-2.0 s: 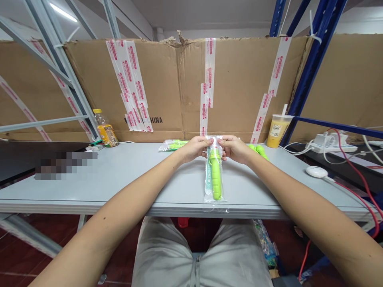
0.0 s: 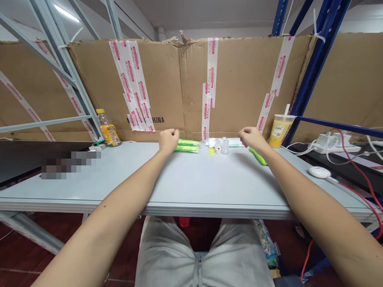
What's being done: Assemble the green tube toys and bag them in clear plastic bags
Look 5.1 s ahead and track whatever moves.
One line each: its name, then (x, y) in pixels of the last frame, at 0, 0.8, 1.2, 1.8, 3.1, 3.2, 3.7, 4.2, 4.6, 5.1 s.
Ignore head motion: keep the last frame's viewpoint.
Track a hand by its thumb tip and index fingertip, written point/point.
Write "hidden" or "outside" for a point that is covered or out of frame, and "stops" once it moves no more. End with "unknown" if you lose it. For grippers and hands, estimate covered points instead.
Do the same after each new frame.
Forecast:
green toy handle: (258, 156) (247, 147) (251, 149) (223, 140) (222, 143) (222, 143) (223, 144) (226, 138) (220, 140) (218, 146)
small yellow insert: (212, 151) (209, 151) (212, 151) (214, 146) (217, 146) (218, 146) (216, 145) (219, 142) (216, 144) (213, 147)
left hand: (177, 131)/(176, 140) (208, 155)/(208, 156) (210, 154)/(210, 158) (215, 145)/(212, 147) (218, 147)/(218, 148) (218, 147)/(218, 148) (217, 149)/(214, 142) (211, 149)/(212, 140) (207, 150)/(212, 139) (213, 144)/(212, 131)
right hand: (239, 136)/(240, 138) (252, 152)/(254, 148) (246, 156)/(246, 153) (222, 156)/(217, 146) (217, 157)/(214, 151) (217, 158)/(213, 150) (216, 155)/(215, 154) (215, 148)/(219, 144) (221, 158)/(216, 143) (218, 163)/(212, 149)

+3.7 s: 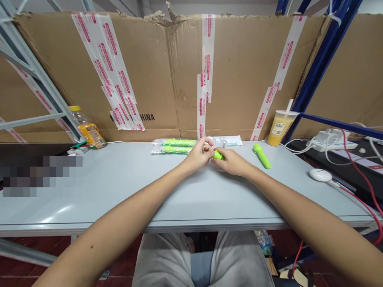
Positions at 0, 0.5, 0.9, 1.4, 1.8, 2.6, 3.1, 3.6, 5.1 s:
green toy handle: (225, 159) (232, 163) (228, 163) (223, 164) (224, 161) (219, 163) (220, 162) (224, 153) (221, 152)
left hand: (214, 154)/(211, 146) (208, 154)/(209, 143) (204, 154)/(209, 142) (210, 148)/(209, 133) (213, 152)/(215, 141) (206, 154)/(202, 143) (211, 155)/(213, 143) (203, 147)/(202, 140) (217, 148)/(215, 143)
right hand: (213, 160)/(212, 157) (213, 154)/(217, 147) (219, 165)/(214, 146) (216, 169)/(209, 152) (217, 165)/(218, 158) (214, 167)/(209, 154) (214, 166)/(213, 157) (216, 155)/(218, 146) (212, 155)/(214, 148)

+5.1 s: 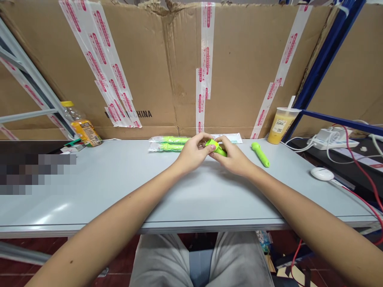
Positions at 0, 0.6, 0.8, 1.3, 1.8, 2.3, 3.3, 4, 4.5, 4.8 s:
green toy handle: (220, 151) (222, 155) (222, 155) (222, 157) (224, 155) (235, 143) (235, 151) (238, 151) (240, 147) (239, 148)
small yellow insert: (209, 145) (210, 145) (210, 145) (210, 145) (211, 142) (228, 135) (222, 144) hidden hidden hidden
small white and red light module: hidden hidden hidden hidden hidden (214, 147) (210, 134) (219, 134) (226, 124) (223, 128)
left hand: (216, 146)/(214, 141) (213, 151)/(219, 143) (216, 149)/(218, 143) (216, 149)/(216, 141) (213, 149)/(214, 139) (208, 146)/(214, 141) (206, 132)/(205, 133) (217, 140)/(216, 128) (225, 149)/(227, 138) (220, 149)/(221, 144)
right hand: (211, 153)/(213, 146) (216, 144)/(220, 156) (217, 146)/(221, 156) (216, 148)/(217, 153) (218, 144)/(218, 150) (230, 137)/(232, 143) (226, 147)/(229, 153) (228, 142)/(230, 147) (233, 134)/(232, 140) (230, 137)/(231, 142)

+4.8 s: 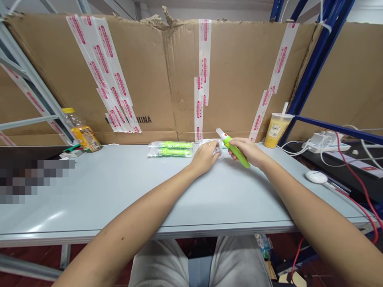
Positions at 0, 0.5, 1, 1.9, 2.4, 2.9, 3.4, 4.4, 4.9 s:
green toy handle: (237, 152) (234, 160) (232, 160) (228, 161) (228, 162) (230, 166) (224, 167) (224, 164) (221, 161)
small white and red light module: (221, 133) (215, 148) (212, 149) (210, 154) (208, 157) (208, 157) (205, 164) hidden hidden
clear plastic dome cap: (218, 150) (203, 143) (207, 147) (205, 153) (205, 157) (204, 156) (202, 163) hidden hidden
left hand: (219, 154)/(219, 149) (201, 135)/(193, 137) (209, 145)/(205, 141) (210, 153)/(206, 152) (207, 144)/(202, 158) (208, 157)/(207, 154) (212, 153)/(199, 163) (208, 164)/(205, 160) (206, 164)/(203, 160)
right hand: (228, 142)/(229, 147) (222, 152)/(226, 158) (219, 155)/(219, 156) (217, 160)/(215, 153) (216, 162)/(214, 157) (216, 162)/(214, 164) (213, 164)/(208, 163) (211, 167)/(219, 168) (210, 163)/(213, 160)

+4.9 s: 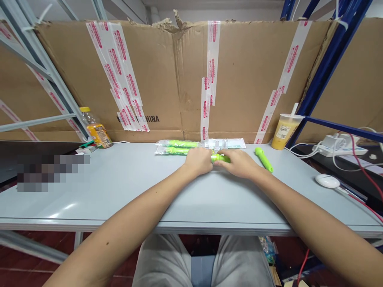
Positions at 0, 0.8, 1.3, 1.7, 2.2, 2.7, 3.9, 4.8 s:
green toy handle: (226, 160) (226, 161) (221, 160) (220, 163) (223, 164) (224, 162) (231, 172) (214, 153)
clear plastic bag with printed label: (227, 143) (227, 143) (227, 143) (227, 143) (227, 143) (227, 143) (223, 143) (216, 143)
left hand: (211, 163)/(208, 159) (206, 158)/(207, 157) (209, 163)/(205, 158) (210, 174)/(206, 171) (207, 164)/(208, 160) (204, 158)/(208, 156) (214, 172)/(213, 167) (195, 154)/(198, 147)
right hand: (215, 162)/(218, 159) (218, 173)/(225, 166) (215, 159)/(214, 157) (213, 162)/(214, 161) (219, 165)/(220, 165) (213, 167)/(215, 167) (231, 149)/(229, 137) (229, 150)/(224, 138)

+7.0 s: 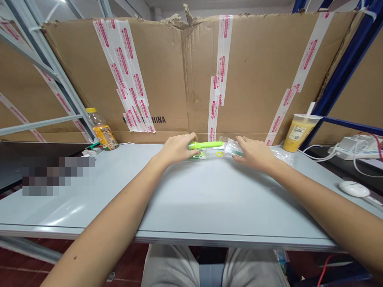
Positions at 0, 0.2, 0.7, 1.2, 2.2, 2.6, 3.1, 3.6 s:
green toy handle: (206, 145) (209, 144) (212, 145) (216, 147) (225, 151) (225, 152) stops
clear plastic bag with printed label: (254, 151) (254, 153) (253, 152) (251, 151) (242, 153) (240, 153) (237, 152) (231, 152)
left hand: (199, 152)/(195, 143) (198, 152)/(197, 143) (197, 150)/(200, 143) (199, 150)/(203, 146) (212, 153)/(214, 145) (209, 149)/(217, 144) (211, 150)/(216, 144) (217, 153)/(210, 136)
right hand: (235, 154)/(237, 145) (233, 157)/(235, 147) (234, 157)/(233, 145) (232, 156)/(229, 143) (228, 159)/(226, 146) (228, 159)/(225, 147) (228, 161)/(230, 150) (228, 159)/(228, 150)

